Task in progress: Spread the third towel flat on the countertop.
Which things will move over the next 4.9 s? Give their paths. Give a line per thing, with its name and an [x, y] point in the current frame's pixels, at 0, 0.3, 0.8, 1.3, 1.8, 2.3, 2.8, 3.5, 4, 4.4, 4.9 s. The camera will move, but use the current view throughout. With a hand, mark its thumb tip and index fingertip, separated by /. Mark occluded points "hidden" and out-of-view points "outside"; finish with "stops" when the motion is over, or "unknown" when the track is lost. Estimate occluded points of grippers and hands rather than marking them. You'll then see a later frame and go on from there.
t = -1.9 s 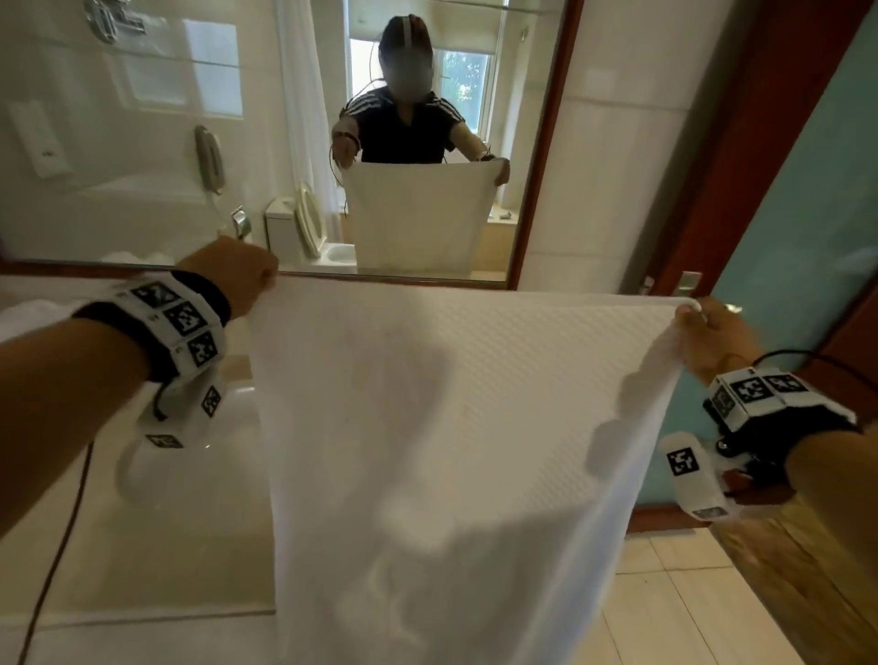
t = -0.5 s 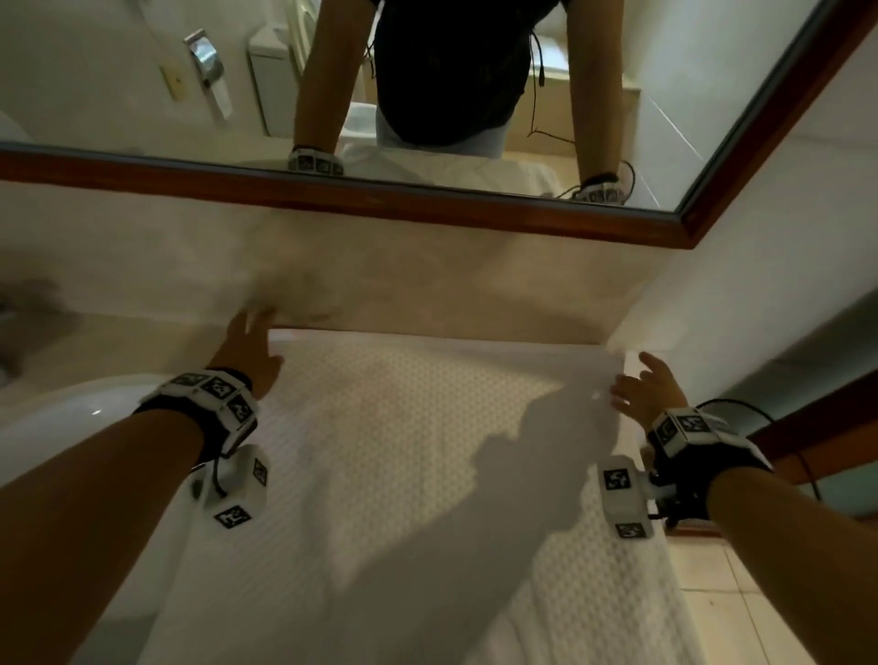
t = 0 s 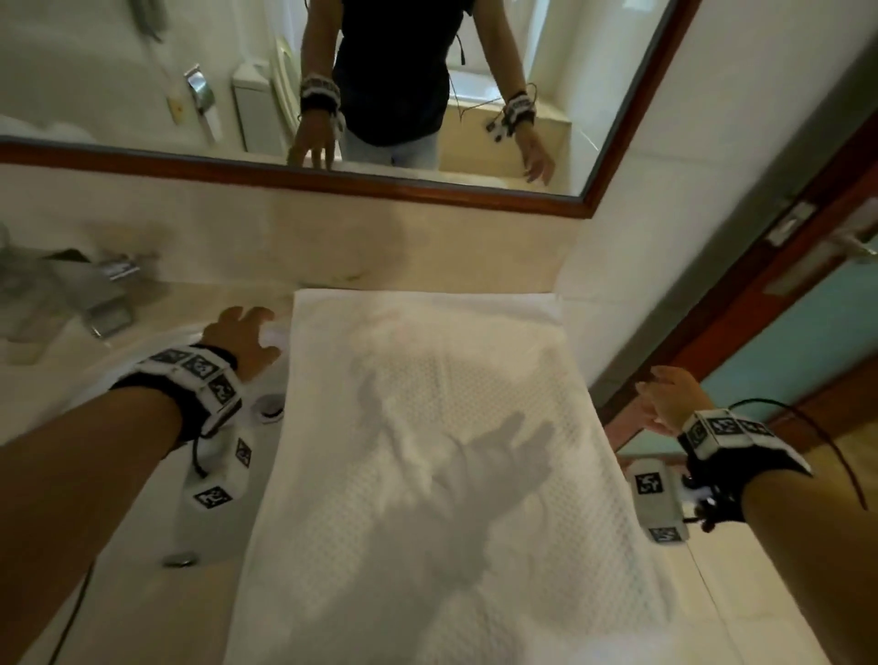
white textured towel: [439, 500] [439, 500] [452, 418] [439, 397] [388, 394] [409, 389] [383, 378] [349, 414] [335, 414] [329, 404] [297, 427]
left hand: [280, 348]/[266, 314] [304, 365]/[291, 335] [461, 338]/[459, 335] [538, 296]/[513, 328] [463, 346]/[453, 303] [434, 312]/[437, 324] [405, 296]/[396, 277] [294, 311]/[282, 315] [264, 310]/[254, 315] [238, 306]/[212, 298] [125, 296]/[58, 273]
right hand: [639, 387]/[647, 372] [647, 429]/[658, 417] [583, 396]/[590, 404] [532, 372]/[518, 344] [415, 381]/[397, 359] [437, 323]/[459, 329] [385, 287]/[397, 304] [301, 318]/[306, 321] [301, 302]/[328, 300] [373, 285]/[368, 285] [434, 282]/[435, 219]

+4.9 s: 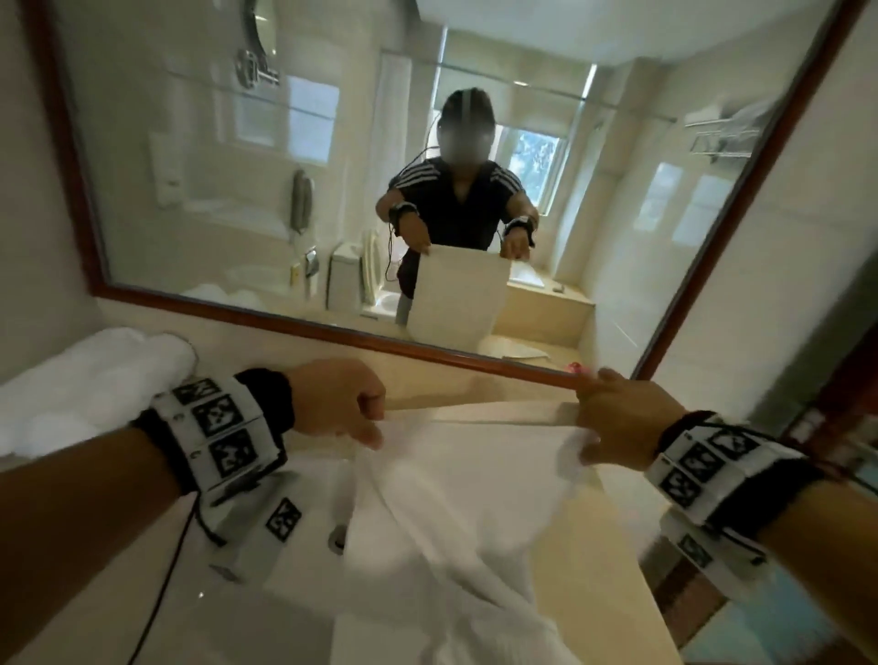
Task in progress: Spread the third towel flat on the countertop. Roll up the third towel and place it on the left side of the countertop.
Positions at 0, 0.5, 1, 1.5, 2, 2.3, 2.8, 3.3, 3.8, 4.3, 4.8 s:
white textured towel: [453, 555] hidden hidden hidden hidden outside [576, 554] [520, 547] [514, 537] stops
left hand: [390, 444]/[371, 428] [639, 526]/[575, 466] unknown

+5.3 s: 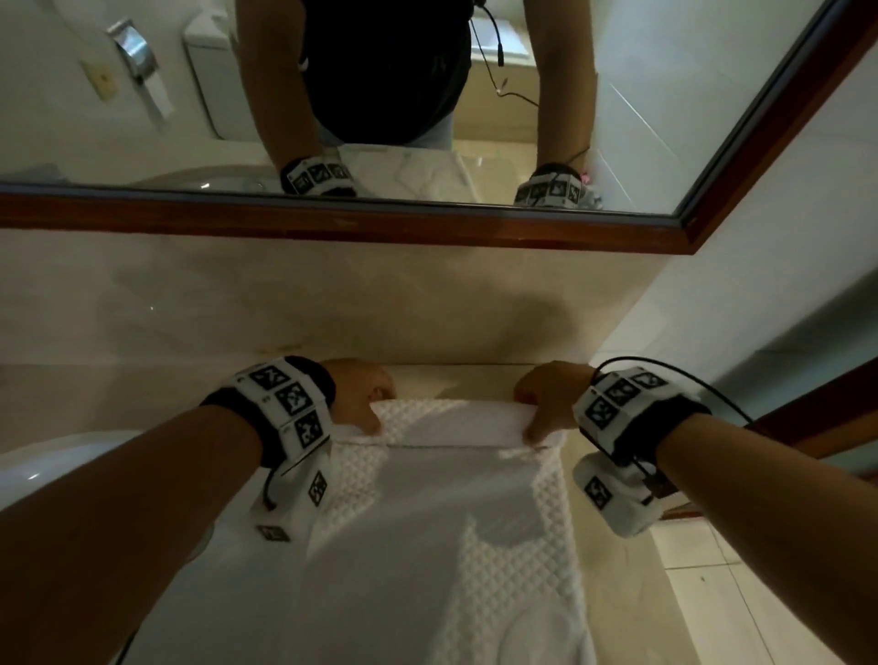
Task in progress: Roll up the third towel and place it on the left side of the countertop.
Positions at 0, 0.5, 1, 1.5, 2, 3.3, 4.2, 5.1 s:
white textured towel: [446, 521] [446, 525] [443, 524] [441, 565] [443, 531] [463, 513] [464, 472] [467, 483]
left hand: [385, 426]/[389, 400] [392, 415]/[395, 389] [389, 422]/[384, 385] [402, 449]/[395, 425] [397, 455]/[396, 399] [415, 454]/[420, 371] [414, 434]/[426, 362] [398, 503]/[436, 404]
right hand: [523, 439]/[518, 404] [525, 433]/[521, 391] [516, 442]/[524, 388] [536, 454]/[530, 430] [500, 468]/[512, 422] [519, 460]/[520, 390] [525, 442]/[529, 374] [530, 526]/[514, 428]

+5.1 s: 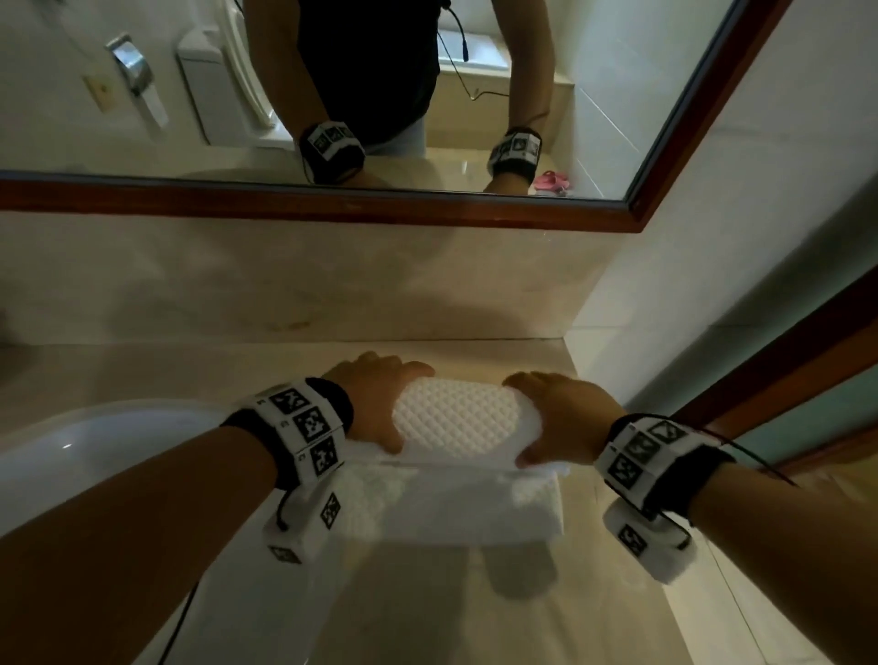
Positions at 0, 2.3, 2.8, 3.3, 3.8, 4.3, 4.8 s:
white textured towel: [460, 432] [318, 610] outside outside outside outside outside
left hand: [400, 449]/[431, 368] [250, 607]/[326, 487] outside outside outside outside outside

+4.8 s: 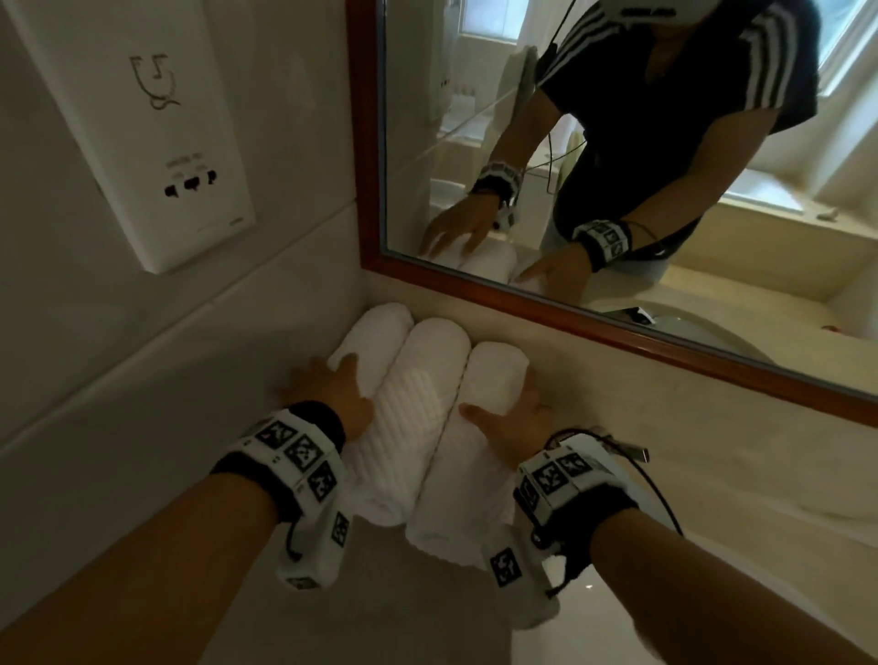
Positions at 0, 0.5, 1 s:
left hand: [384, 397]/[349, 349] [368, 411]/[340, 358] [385, 394]/[349, 332]
right hand: [458, 401]/[533, 373] [464, 409]/[530, 372] [450, 424]/[532, 382]

